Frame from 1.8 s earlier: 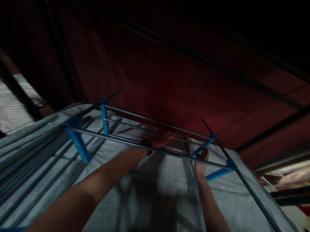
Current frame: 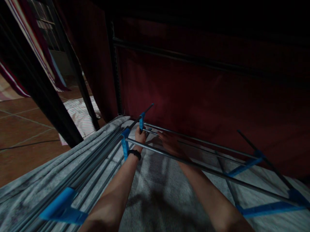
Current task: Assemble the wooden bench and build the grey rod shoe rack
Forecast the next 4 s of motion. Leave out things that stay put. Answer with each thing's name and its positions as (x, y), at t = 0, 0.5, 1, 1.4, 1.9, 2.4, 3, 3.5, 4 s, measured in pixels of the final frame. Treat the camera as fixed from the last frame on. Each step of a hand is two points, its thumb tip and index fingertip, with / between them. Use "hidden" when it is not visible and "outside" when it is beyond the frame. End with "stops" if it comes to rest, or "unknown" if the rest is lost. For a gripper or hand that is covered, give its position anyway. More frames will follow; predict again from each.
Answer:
grey metal rod: (181, 142) (182, 143) (181, 143) (182, 142) (182, 143) (185, 143) (188, 144) stops
left hand: (145, 131)/(144, 129) (145, 131)/(144, 130) (145, 132)/(144, 130) (146, 132)/(144, 130) (145, 132)/(144, 129) (147, 131)/(145, 128) (146, 122)/(145, 118) (148, 122)/(147, 118) unknown
right hand: (162, 139)/(156, 134) (160, 138)/(157, 135) (162, 138)/(156, 134) (161, 138)/(157, 134) (160, 137)/(156, 134) (160, 138)/(157, 134) (169, 132)/(165, 125) stops

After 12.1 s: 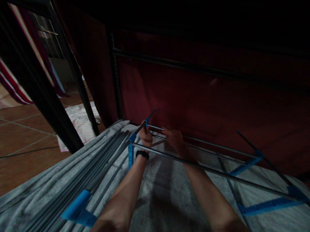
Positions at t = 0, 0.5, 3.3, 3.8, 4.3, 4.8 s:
grey rod shoe rack frame with blue brackets: (187, 164) (188, 165) (191, 220) stops
right hand: (163, 132)/(161, 128) (163, 132)/(161, 128) (175, 202)/(175, 189) (181, 202)/(177, 191) outside outside/(177, 231)

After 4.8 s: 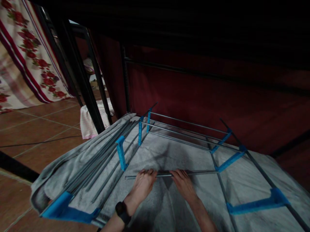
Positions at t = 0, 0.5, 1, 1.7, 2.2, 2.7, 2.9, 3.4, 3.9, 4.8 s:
grey rod shoe rack frame with blue brackets: (177, 164) (177, 164) (175, 161) (174, 160) (174, 156) (174, 156) (174, 156) (174, 156) (175, 161) (176, 162)
grey metal rod: (170, 175) (178, 151) (176, 148) (180, 146) (175, 140) (172, 140) (172, 140) (173, 148) (180, 155) (179, 156)
left hand: (154, 176)/(157, 177) (138, 145)/(135, 138) (141, 133)/(141, 128) (141, 134)/(140, 129) (142, 133)/(141, 132) unknown
right hand: (174, 178)/(169, 172) (176, 152)/(172, 147) (175, 149)/(171, 144) (176, 146)/(171, 141) (175, 143)/(171, 138) (172, 143)/(169, 138) (172, 143)/(170, 139) (170, 150)/(167, 145) (173, 155)/(169, 152) (170, 155)/(167, 152)

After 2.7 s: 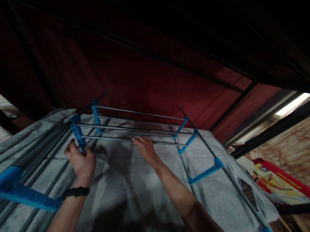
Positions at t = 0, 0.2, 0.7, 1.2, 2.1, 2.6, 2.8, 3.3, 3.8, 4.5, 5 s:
grey metal rod: (136, 140) (136, 140) (137, 149) (147, 154) (146, 154) (147, 150) (147, 151) (147, 147) (147, 148) (148, 151) (146, 152)
right hand: (135, 144)/(132, 139) (135, 145)/(132, 140) (134, 152)/(130, 148) (139, 157)/(134, 154) (135, 157)/(131, 154) (136, 154)/(131, 151) (135, 153)/(131, 151) (135, 150)/(130, 148) (132, 152)/(134, 153) (131, 154)/(134, 158) (130, 155)/(132, 157)

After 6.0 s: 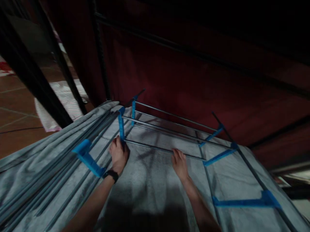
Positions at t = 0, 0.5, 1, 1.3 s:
grey rod shoe rack frame with blue brackets: (162, 159) (169, 161) (172, 159) (171, 158)
left hand: (126, 145)/(120, 136) (184, 158)/(188, 152) (188, 159)/(194, 159) (187, 160)/(194, 158)
right hand: (174, 157)/(172, 150) (207, 168)/(208, 162) (208, 166)/(207, 158) (208, 166)/(207, 159)

